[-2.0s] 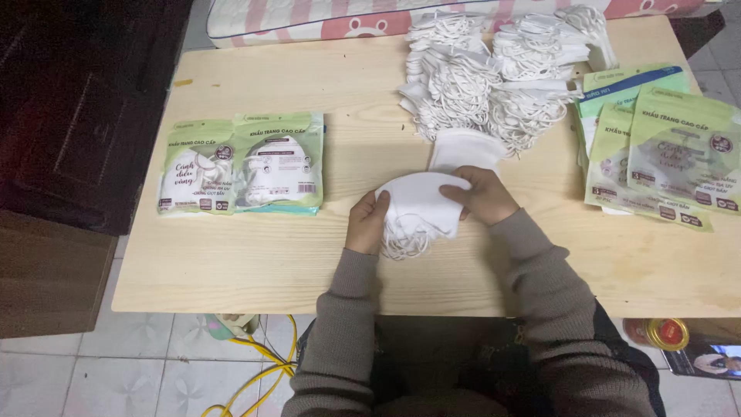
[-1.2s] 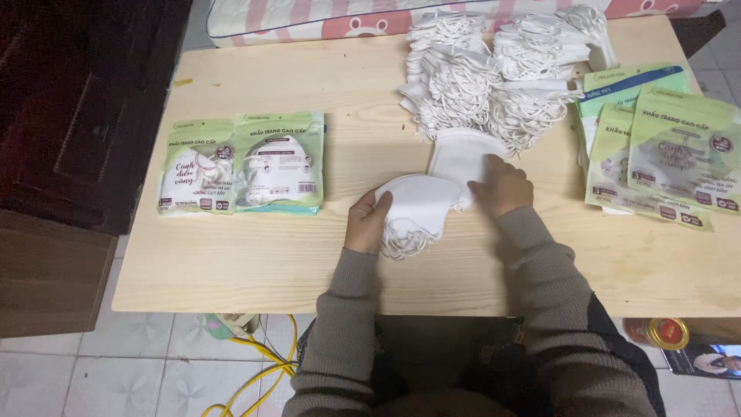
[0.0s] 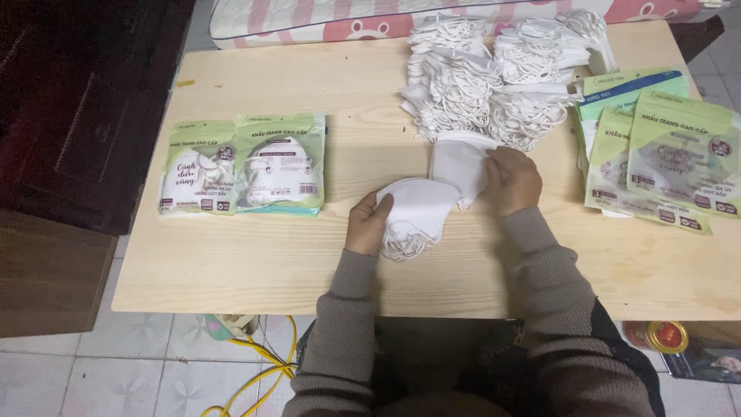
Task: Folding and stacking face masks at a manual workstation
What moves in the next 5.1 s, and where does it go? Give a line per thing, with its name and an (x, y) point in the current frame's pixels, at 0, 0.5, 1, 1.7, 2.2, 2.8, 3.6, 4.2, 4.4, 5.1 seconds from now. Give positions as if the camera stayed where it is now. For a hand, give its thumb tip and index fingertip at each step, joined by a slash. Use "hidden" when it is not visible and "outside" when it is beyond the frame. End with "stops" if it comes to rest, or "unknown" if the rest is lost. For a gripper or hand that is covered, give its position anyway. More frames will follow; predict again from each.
stack of white face masks: (415, 212) (410, 219) (417, 215) (421, 216) (410, 227) (415, 217) (408, 224) (412, 228) (411, 232) (416, 226)
white folded face mask: (460, 166) (447, 184) (424, 209) (431, 210) hidden hidden hidden hidden hidden hidden
white folded face mask: hidden hidden (475, 154) (468, 159) (427, 184) (418, 209) (410, 217) hidden hidden hidden
left hand: (389, 194)/(393, 187) (389, 194)/(392, 188) (388, 199)/(388, 190) (392, 206)/(397, 192) (384, 187)/(389, 190) (385, 194)/(393, 192) (369, 204)/(379, 209) (388, 200)/(399, 202) (388, 202)/(399, 206) (387, 197)/(394, 196)
right hand: (489, 160)/(487, 151) (478, 165)/(472, 163) (464, 170)/(463, 170) (487, 165)/(487, 155) (456, 166)/(461, 150) (442, 186)/(442, 178) (439, 194)/(438, 189) (412, 211)/(413, 184) (406, 212)/(405, 194) (437, 200)/(432, 190)

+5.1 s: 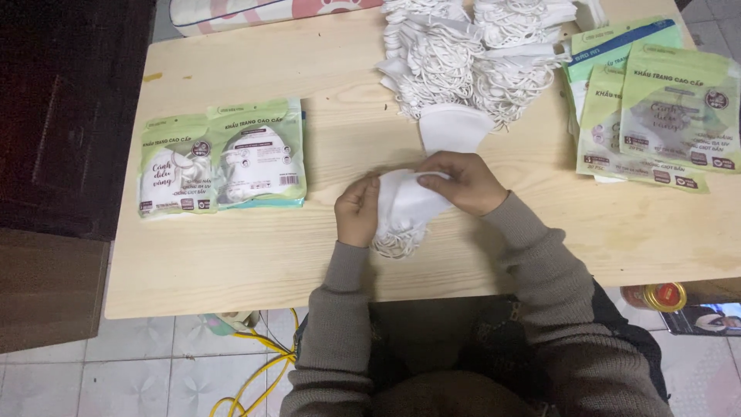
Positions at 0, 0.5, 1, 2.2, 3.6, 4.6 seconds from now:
stack of white face masks: (405, 207) (408, 213) (340, 171) (380, 186) (400, 198) (402, 195)
left hand: (373, 180)/(381, 179) (393, 187)/(401, 188) (304, 169)/(312, 156) (350, 175)/(352, 175) (374, 175)/(377, 165) (373, 176)/(378, 167)
right hand: (423, 180)/(418, 169) (408, 188)/(406, 181) (398, 201)/(406, 164) (452, 147)/(467, 115) (403, 183)/(404, 173) (471, 143)/(480, 118)

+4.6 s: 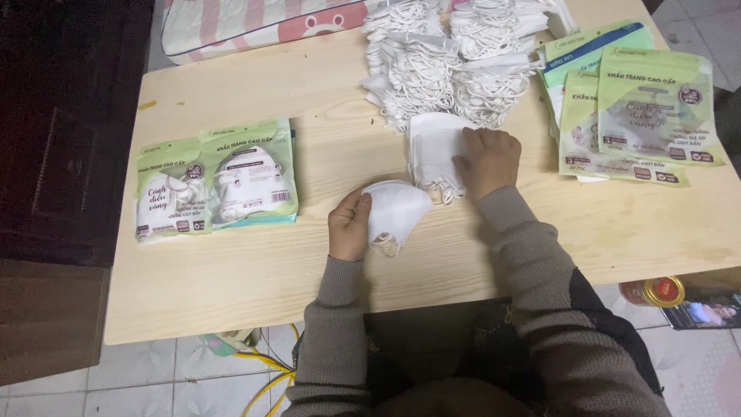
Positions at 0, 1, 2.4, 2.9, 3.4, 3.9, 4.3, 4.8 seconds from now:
stack of white face masks: (395, 211) (389, 212) (390, 209) (388, 208) (382, 218) (392, 211) stops
white folded face mask: (439, 148) (436, 155) (439, 150) (438, 158) (406, 184) (394, 206) stops
right hand: (459, 156)/(466, 132) (462, 143)/(465, 133) (449, 168)/(471, 132) (461, 143)/(462, 134) (421, 165)/(426, 148) (415, 186)/(414, 179) (409, 181)/(411, 177) (409, 186)/(410, 181)

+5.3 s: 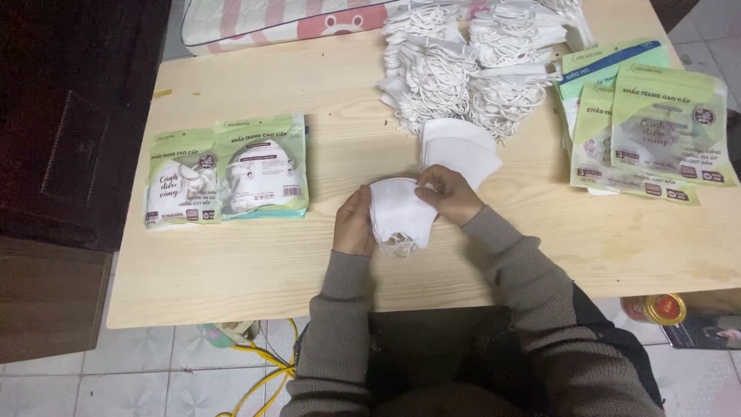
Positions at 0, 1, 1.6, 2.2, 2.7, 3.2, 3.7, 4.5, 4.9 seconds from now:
white folded face mask: (463, 152) (453, 162) (413, 196) (404, 205) (402, 206) (403, 205) hidden hidden hidden
white folded face mask: hidden hidden (458, 145) (458, 145) (452, 158) (448, 156) (408, 201) (405, 207) (405, 206)
left hand: (370, 187)/(379, 180) (378, 194)/(375, 181) (375, 192)/(370, 177) (375, 193)/(362, 175) stops
right hand: (419, 185)/(421, 181) (485, 162)/(489, 152) (442, 171)/(441, 167) (425, 187)/(425, 184) (465, 170)/(481, 147) (473, 145)/(476, 140) (430, 180)/(431, 171) (420, 185)/(424, 181) (426, 184)/(428, 177)

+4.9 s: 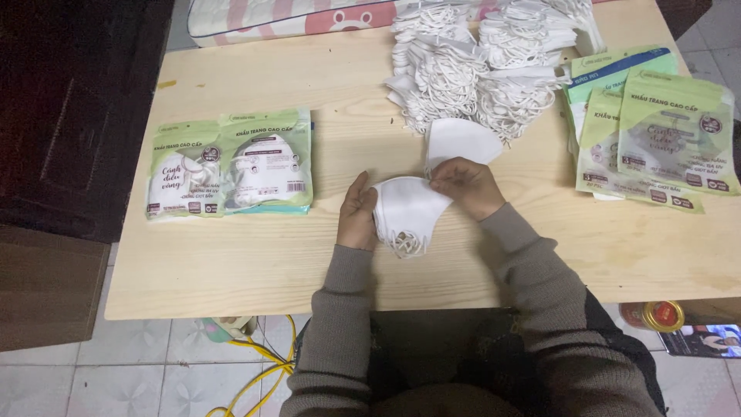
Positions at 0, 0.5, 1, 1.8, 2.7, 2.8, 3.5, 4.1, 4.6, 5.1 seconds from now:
white folded face mask: (410, 206) (411, 223) (418, 215) (416, 213) hidden hidden hidden hidden hidden hidden
white folded face mask: (462, 142) (462, 142) (462, 142) (454, 149) (415, 206) (411, 207) hidden hidden hidden hidden
left hand: (372, 192)/(363, 177) (391, 198)/(379, 178) (393, 202)/(379, 176) (392, 199)/(378, 176) (377, 180)/(365, 172) (386, 184)/(366, 169) (366, 181)/(390, 186) (377, 190)/(391, 178) (367, 186)/(381, 174) (403, 200)/(403, 180)
right hand: (431, 185)/(434, 177) (402, 203)/(397, 184) (479, 155)/(498, 133) (477, 156)/(489, 130) (447, 186)/(444, 180) (442, 188)/(439, 181) (418, 207)/(415, 191) (421, 227)/(427, 179) (415, 209)/(412, 184) (442, 203)/(412, 173)

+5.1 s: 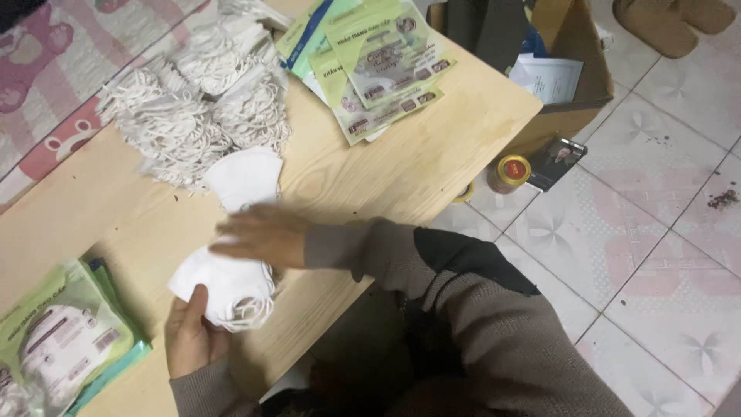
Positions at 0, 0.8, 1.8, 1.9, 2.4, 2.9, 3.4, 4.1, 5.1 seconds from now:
stack of white face masks: (225, 287) (226, 270) (214, 311) (216, 309) (212, 309) (218, 307) (214, 308) (214, 307) (219, 303)
left hand: (203, 288)/(199, 265) (169, 275)/(175, 254) (147, 281)/(198, 272) (144, 281)/(195, 272) (151, 278)/(196, 273) (155, 275)/(198, 270) (148, 278)/(185, 277) (148, 280)/(186, 276) (156, 277)/(192, 270)
right hand: (267, 246)/(211, 249) (229, 285)/(215, 262) (227, 303)/(207, 309) (235, 311)/(212, 308) (217, 304)/(198, 305) (226, 320)/(199, 308) (222, 306)/(198, 308) (223, 318)/(198, 308) (220, 306)/(192, 307)

